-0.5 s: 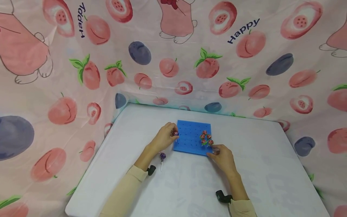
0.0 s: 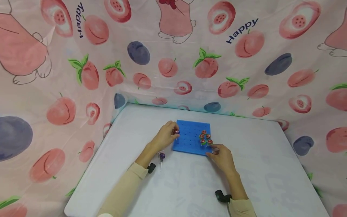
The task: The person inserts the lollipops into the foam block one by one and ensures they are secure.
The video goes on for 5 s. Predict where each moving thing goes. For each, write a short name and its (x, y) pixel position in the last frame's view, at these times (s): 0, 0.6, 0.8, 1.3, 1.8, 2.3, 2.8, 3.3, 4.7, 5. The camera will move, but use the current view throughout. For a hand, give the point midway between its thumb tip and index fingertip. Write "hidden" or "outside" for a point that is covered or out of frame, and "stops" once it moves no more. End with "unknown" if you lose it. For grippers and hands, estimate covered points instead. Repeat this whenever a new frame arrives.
left hand: (180, 133) (182, 131) (182, 130) (183, 128) (183, 128) (183, 130) (184, 130) (183, 129) (164, 142) (163, 144)

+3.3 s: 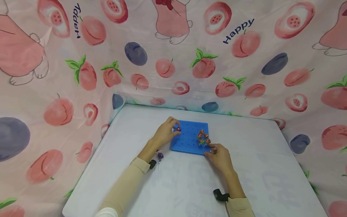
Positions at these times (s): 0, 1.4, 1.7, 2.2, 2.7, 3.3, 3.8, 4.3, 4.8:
purple lollipop: hidden hidden hidden (158, 146) (159, 145) (160, 140) (160, 137) (163, 134) (166, 133)
left hand: (181, 129) (162, 142) (161, 144) (161, 145) (161, 145) (163, 142) (164, 141) (168, 137) (170, 134)

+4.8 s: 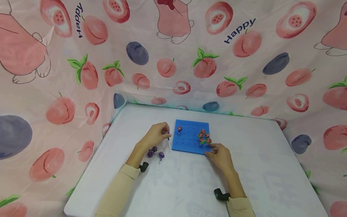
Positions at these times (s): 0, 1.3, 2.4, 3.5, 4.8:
purple lollipop: (167, 133) (176, 129) (183, 127) stops
left hand: (171, 133) (180, 131) (187, 129) stops

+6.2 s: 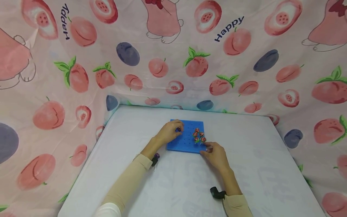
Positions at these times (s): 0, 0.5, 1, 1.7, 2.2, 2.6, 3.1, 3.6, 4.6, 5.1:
left hand: (183, 132) (182, 132) (181, 131) (174, 139) (166, 148) (161, 155) (160, 154) (160, 154) (162, 155) (164, 152)

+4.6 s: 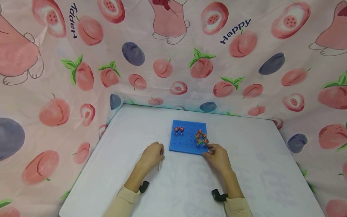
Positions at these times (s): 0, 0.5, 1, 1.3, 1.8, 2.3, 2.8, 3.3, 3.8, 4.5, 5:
purple lollipop: (162, 153) (162, 150) (163, 146) (164, 144) (166, 140) (169, 136) (171, 134) (173, 133) stops
left hand: (164, 155) (166, 153) (168, 148) (169, 146) (171, 142) (174, 138) (175, 136) (176, 135) stops

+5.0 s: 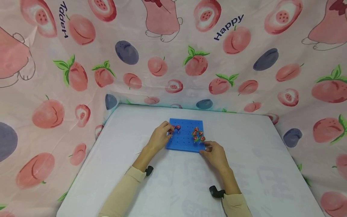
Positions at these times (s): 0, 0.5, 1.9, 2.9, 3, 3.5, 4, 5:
left hand: (174, 133) (175, 134) (169, 134) (149, 152) (148, 153) (147, 156) (146, 155) (146, 153)

